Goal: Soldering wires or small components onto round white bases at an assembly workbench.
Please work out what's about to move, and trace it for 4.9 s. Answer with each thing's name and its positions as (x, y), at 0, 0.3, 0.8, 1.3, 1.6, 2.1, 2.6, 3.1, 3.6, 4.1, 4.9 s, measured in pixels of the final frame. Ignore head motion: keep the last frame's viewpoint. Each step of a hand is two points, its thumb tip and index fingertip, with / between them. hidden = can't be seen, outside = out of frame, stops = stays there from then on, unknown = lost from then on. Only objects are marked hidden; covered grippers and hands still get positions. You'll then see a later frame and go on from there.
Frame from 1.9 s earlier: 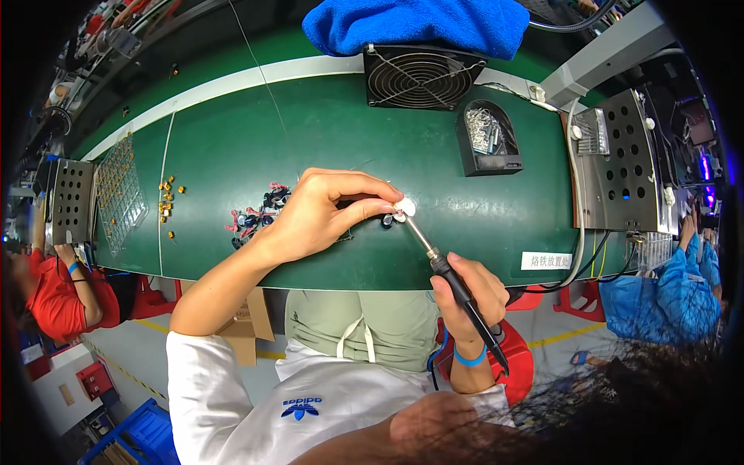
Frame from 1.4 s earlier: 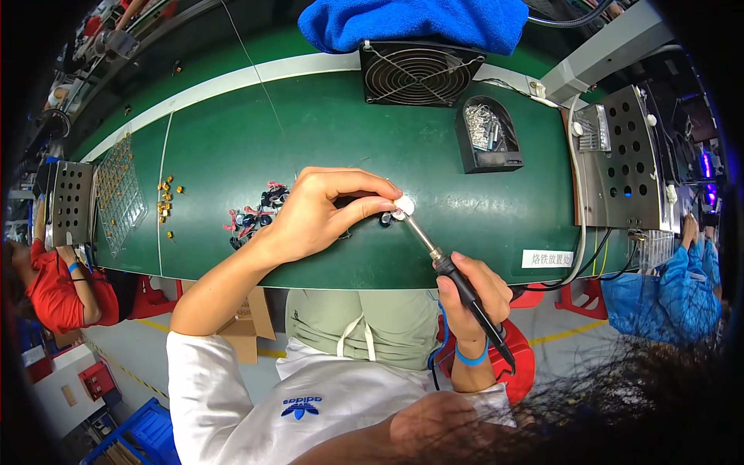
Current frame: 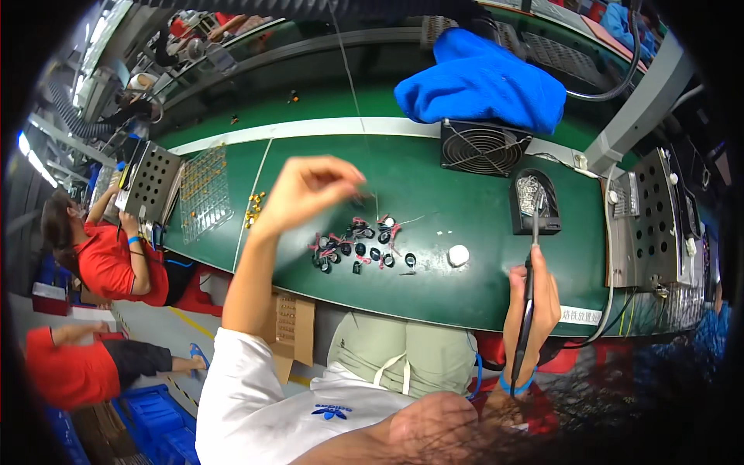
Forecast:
black-handled soldering iron: (530, 279) (510, 292) (502, 297) (509, 297) (492, 286) (479, 284) (482, 281) (498, 291) (514, 305) (497, 321) (521, 316)
small black round part with red wires: (387, 222) (387, 222) (371, 216) (448, 247) (452, 268) (446, 263) stops
small gold component: hidden hidden hidden hidden hidden hidden hidden hidden (439, 223) (453, 243) (450, 241)
left hand: (349, 188)/(357, 179) (335, 181)/(345, 166) (359, 221)/(379, 211) (432, 244)/(447, 237) (443, 258)/(454, 252) (443, 250)/(449, 243) (293, 209)/(303, 193) (329, 195)/(338, 183) (439, 233)/(449, 209) (442, 245)/(453, 238) (443, 248)/(453, 234)
right hand: (516, 274)/(533, 245) (487, 281)/(510, 255) (482, 286)/(501, 262) (485, 286)/(498, 268) (456, 280)/(478, 259) (456, 279)/(465, 266) (462, 280)/(464, 266) (468, 283)/(480, 273) (487, 307)/(505, 286) (486, 320)/(505, 294) (504, 305)/(527, 283)

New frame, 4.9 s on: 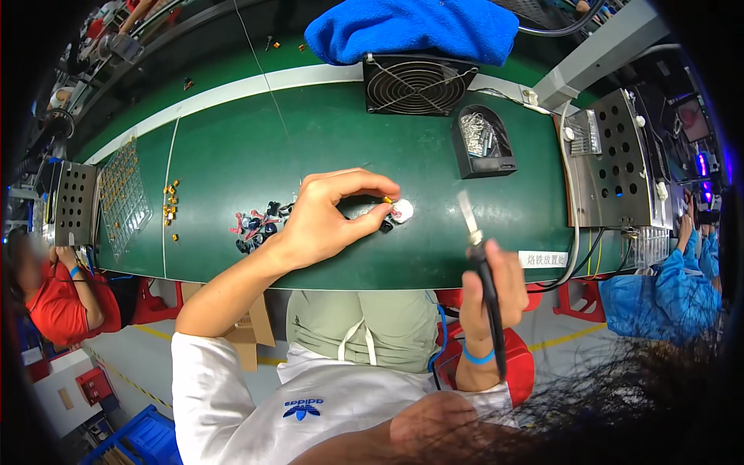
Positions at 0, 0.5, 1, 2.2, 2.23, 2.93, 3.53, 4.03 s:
black-handled soldering iron: (484, 273) (448, 280) (451, 280) (452, 279) (455, 279) (464, 262) (456, 263) (461, 255)
small black round part with red wires: (386, 226) (386, 226) (386, 226) (386, 226) (386, 226) (229, 93) (216, 64) (216, 64)
small black round part with red wires: hidden hidden hidden hidden hidden hidden (310, 177) (374, 232)
small gold component: (387, 200) (384, 198) (382, 196) (387, 191) (388, 191) (285, 116) (216, 73) (216, 73)
left hand: (381, 207)/(390, 189) (379, 212)/(392, 194) (384, 212)/(394, 193) (387, 211)/(400, 196) (388, 211)/(400, 196) (223, 99)/(225, 84) (296, 180)/(310, 167) (371, 219)/(397, 194)
right hand: (461, 263)/(485, 235) (432, 277)/(449, 252) (434, 276)/(451, 252) (439, 277)/(452, 251) (441, 278)/(454, 251) (452, 270)/(466, 229) (435, 268)/(456, 222) (438, 247)/(459, 207)

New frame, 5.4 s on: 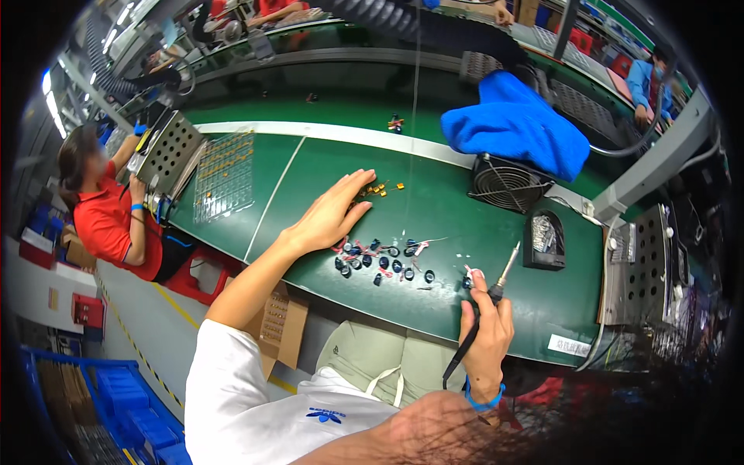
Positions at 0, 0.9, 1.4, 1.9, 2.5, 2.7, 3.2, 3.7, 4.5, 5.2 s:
black-handled soldering iron: (487, 305) (501, 313) (516, 327) (507, 340) (502, 339) (502, 337) (505, 339) (501, 339) (511, 287) (508, 339)
small gold component: hidden (396, 191) (471, 246) hidden hidden hidden hidden hidden hidden (477, 263)
left hand: (365, 205)/(370, 171) (377, 197)/(385, 187) (459, 244)/(471, 239) (463, 271)/(469, 267) (460, 277)/(466, 272) (459, 276)/(467, 273) (461, 276)/(469, 271) (463, 273)/(470, 265) (470, 279)/(477, 270) (465, 272)/(473, 262)
right hand: (468, 303)/(476, 290) (474, 309)/(490, 296) (492, 323)/(506, 309) (494, 343)/(511, 317) (488, 329)/(503, 315) (488, 328)/(503, 314) (494, 331)/(507, 314) (489, 332)/(506, 316) (477, 284)/(497, 267) (503, 337)/(512, 313)

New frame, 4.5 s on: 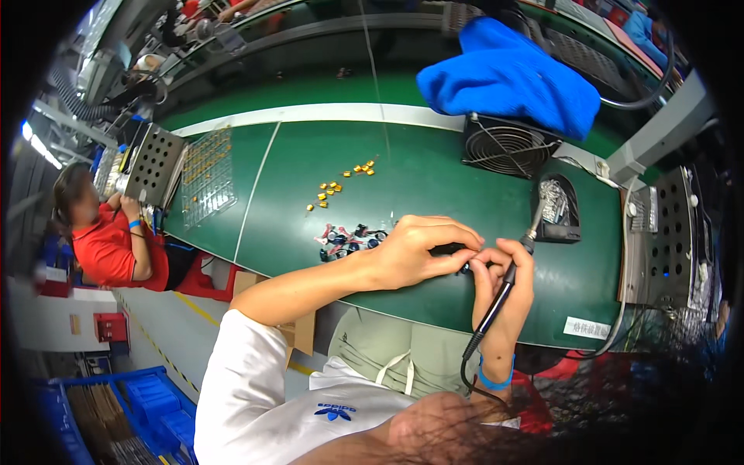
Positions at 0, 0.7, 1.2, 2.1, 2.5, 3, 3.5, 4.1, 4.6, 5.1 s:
black-handled soldering iron: (516, 263) (514, 325) (506, 322) (506, 322) (505, 322) (506, 322) (537, 283) (527, 292) (521, 300) (520, 299)
small black round part with red wires: (465, 269) (460, 266) (460, 266) (460, 266) (460, 266) (460, 266) (408, 188) (337, 100) (374, 77) (374, 77)
small black round part with red wires: hidden hidden hidden hidden hidden hidden hidden (398, 229) (402, 230) (405, 208)
small gold component: hidden (476, 240) (480, 241) hidden hidden hidden (468, 246) (340, 110) (387, 71) (387, 71)
right hand: (476, 261)/(498, 240) (507, 324)/(518, 294) (498, 312)/(510, 293) unknown

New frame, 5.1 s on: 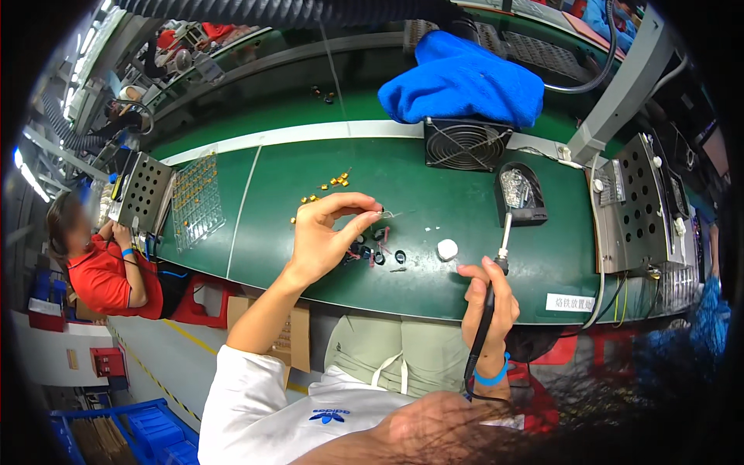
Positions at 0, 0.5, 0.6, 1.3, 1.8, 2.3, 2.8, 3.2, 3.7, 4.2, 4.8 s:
black-handled soldering iron: (495, 282) (491, 278) (487, 276) (485, 279) (489, 281) (494, 307) (486, 311) (482, 312) (494, 313) stops
small black round part with red wires: (379, 210) (441, 249) (437, 252) (431, 259) stops
small gold component: hidden hidden hidden hidden (312, 188) (426, 210) (444, 241) stops
left hand: (376, 221)/(374, 202) (433, 254)/(435, 242) (433, 255)/(436, 244) (313, 205)/(316, 194) (305, 193)/(308, 183) (419, 218)/(420, 198) (436, 248)/(442, 237) stops
right hand: (477, 277)/(485, 255) (473, 271)/(475, 264) (467, 270)/(471, 263) (461, 273)/(464, 266) (463, 276)/(471, 264) (479, 315)/(498, 275) (478, 301)/(489, 284) (473, 304)/(485, 286) (487, 306)/(495, 288) (481, 303)/(488, 288) (480, 303)/(488, 288)

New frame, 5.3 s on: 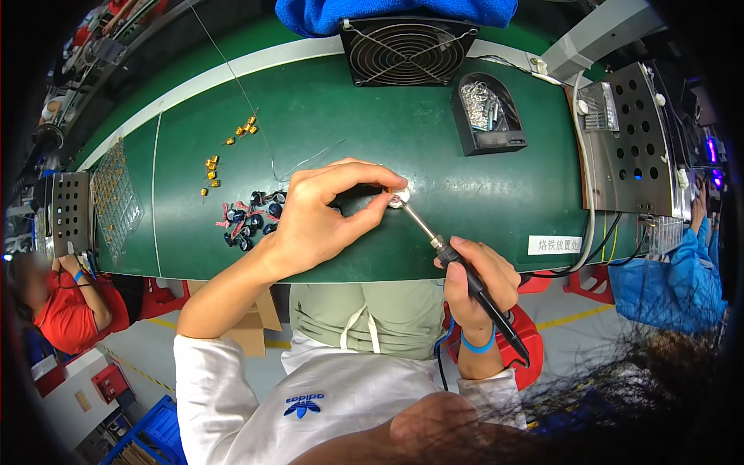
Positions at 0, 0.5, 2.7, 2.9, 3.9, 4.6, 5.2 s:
black-handled soldering iron: (460, 270) (482, 252) (452, 223) (456, 225) (462, 269) stops
small gold component: (389, 191) (388, 186) (211, 55) stops
small gold component: hidden hidden (245, 124) (227, 129) (389, 185) stops
left hand: (380, 199)/(394, 182) (378, 193)/(391, 177) (244, 130)/(244, 118) (230, 134)/(227, 119) (385, 192)/(393, 176) (386, 194)/(394, 178) (383, 192)/(397, 171)
right hand: (449, 261)/(456, 237) (460, 245)/(479, 211) (413, 221)/(424, 213) (416, 222)/(431, 208) (449, 257)/(458, 235) (446, 260)/(456, 237) (450, 264)/(461, 238)

